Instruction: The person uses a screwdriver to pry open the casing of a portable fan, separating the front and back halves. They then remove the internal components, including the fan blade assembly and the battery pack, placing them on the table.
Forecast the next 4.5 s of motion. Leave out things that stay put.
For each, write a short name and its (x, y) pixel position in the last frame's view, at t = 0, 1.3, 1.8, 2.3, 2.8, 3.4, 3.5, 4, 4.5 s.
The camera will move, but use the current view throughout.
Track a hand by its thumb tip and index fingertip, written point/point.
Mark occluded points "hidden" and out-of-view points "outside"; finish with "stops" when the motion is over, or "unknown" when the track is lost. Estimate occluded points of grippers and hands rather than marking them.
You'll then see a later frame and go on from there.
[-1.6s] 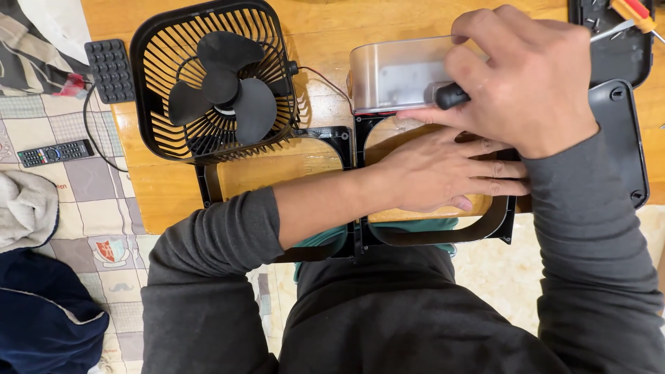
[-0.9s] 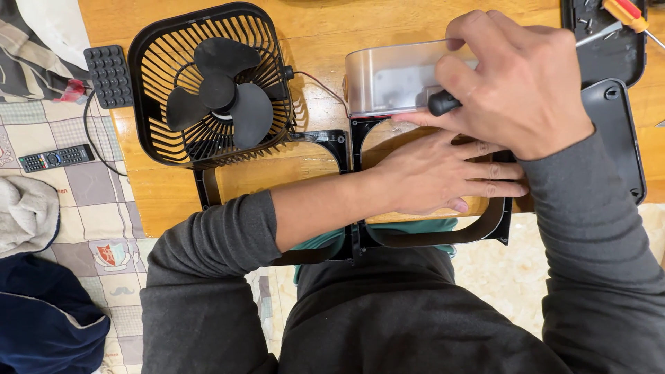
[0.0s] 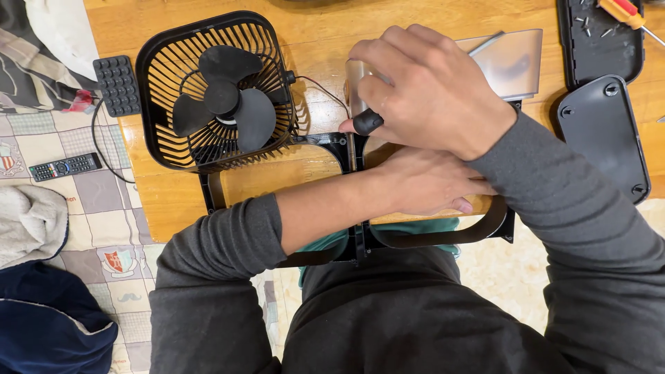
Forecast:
white fan base with clear shell: (447, 71) (466, 31) (440, 50) (451, 56) stops
black square casing frame: (279, 202) (279, 202) (279, 202) (279, 202) (279, 202) (283, 207) (287, 205) (291, 268) (352, 211)
black square casing frame: (436, 181) (435, 181) (440, 176) (439, 177) (439, 181) (443, 186) (446, 186) (549, 201) hidden
black screwdriver handle: (369, 121) (407, 93) (383, 21) outside (518, 63) (529, 191) (534, 188) hidden hidden
left hand: (471, 208)/(510, 184) (471, 213)/(534, 181) (481, 215)/(535, 184) (481, 214)/(534, 183) (503, 220)/(520, 190) (250, 220)/(204, 190) (245, 221)/(196, 190) (235, 277)/(247, 282) (286, 234)/(284, 218)
right hand: (336, 112)/(379, 97) (350, 85)/(442, 53) (351, 83)/(363, 32) (354, 48)/(377, 15) (447, 50)/(518, 59) (482, 195)/(531, 166) (491, 194)/(533, 150) (613, 217)/(634, 179) unknown

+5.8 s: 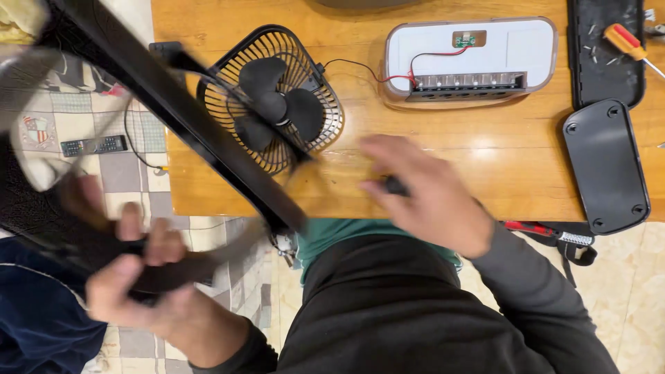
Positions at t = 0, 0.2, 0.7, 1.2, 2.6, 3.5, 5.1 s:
black fan grille with blades: (270, 102) (271, 105) (337, 182) (341, 186) stops
black square casing frame: (130, 156) (69, 174) (132, 65) (171, 37) (193, 28) (207, 44) (207, 44)
black square casing frame: (182, 166) (108, 168) (169, 90) (198, 71) (218, 69) stops
black screwdriver handle: (396, 186) (325, 172) (406, 219) (413, 219) (521, 182) (570, 189) (619, 198)
dark gray cover plate: (606, 166) (606, 166) (606, 166) (606, 166) (606, 166) (606, 166) (593, 153)
left hand: (129, 266)/(89, 183) (40, 274)/outside (78, 96)/(66, 61) (134, 55)/(132, 70) (134, 78)/(73, 21) (144, 110)/(97, 88) (294, 189)/(286, 169)
right hand: (366, 183)/(360, 145) (345, 168)/(308, 140) (389, 223)/(384, 204) (394, 225)/(388, 203) (478, 169)/(490, 163) (523, 165)/(539, 166) (572, 197)/(613, 219)

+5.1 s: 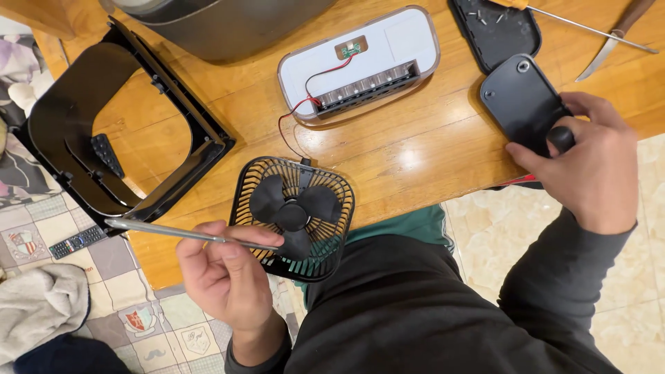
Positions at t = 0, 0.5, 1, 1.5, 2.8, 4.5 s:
black screwdriver handle: (561, 139) (587, 141) (625, 144) (434, 172) (387, 199) hidden
metal screwdriver shaft: (192, 235) (231, 213) (255, 209) (267, 207) (284, 225) hidden
dark gray cover plate: (523, 104) (549, 113) (581, 123) (622, 136) stops
left hand: (228, 244)/(214, 228) (239, 228)/(250, 213) (259, 213)/(263, 206) (267, 211)/(270, 209) (286, 221)/(312, 216) (249, 199)/(239, 187)

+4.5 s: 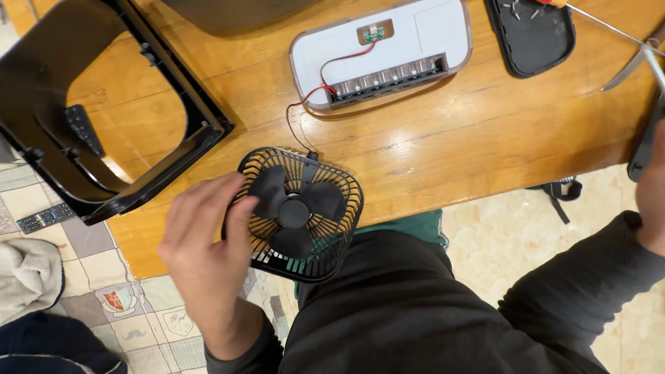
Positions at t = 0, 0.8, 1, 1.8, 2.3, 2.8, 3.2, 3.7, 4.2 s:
black fan grille with blades: (295, 214) (323, 195) stops
red and yellow screwdriver: (554, 2) (554, 2) (554, 2) outside outside hidden outside outside outside
black tray-like cover holding screws: (531, 27) (531, 27) (531, 27) outside outside stops
left hand: (252, 195)/(242, 181) (271, 199)/(236, 169) (303, 145)/(283, 124) (393, 91)/(363, 19) (383, 95)/(363, 35) (400, 106)/(377, 6) (394, 102)/(388, 22) stops

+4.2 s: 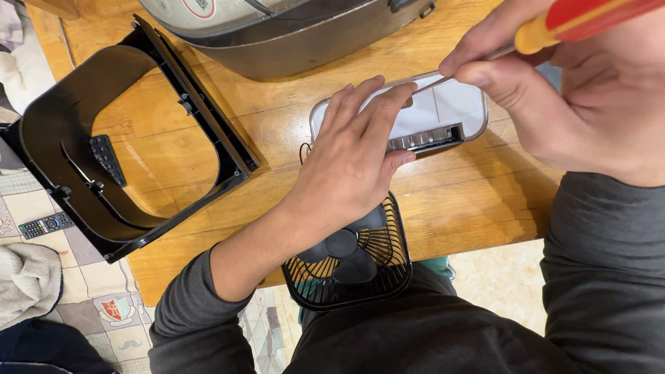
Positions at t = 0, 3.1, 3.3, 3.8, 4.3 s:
red and yellow screwdriver: (582, 19) hidden hidden hidden (552, 12)

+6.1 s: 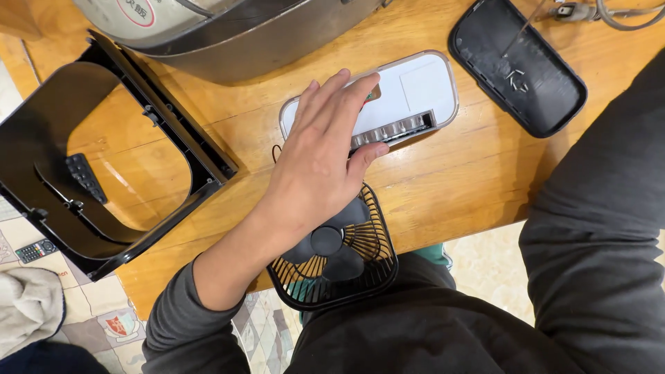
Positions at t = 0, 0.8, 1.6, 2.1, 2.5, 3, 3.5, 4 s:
red and yellow screwdriver: hidden hidden hidden (432, 25) (477, 2) (468, 6) (471, 1) (455, 5)

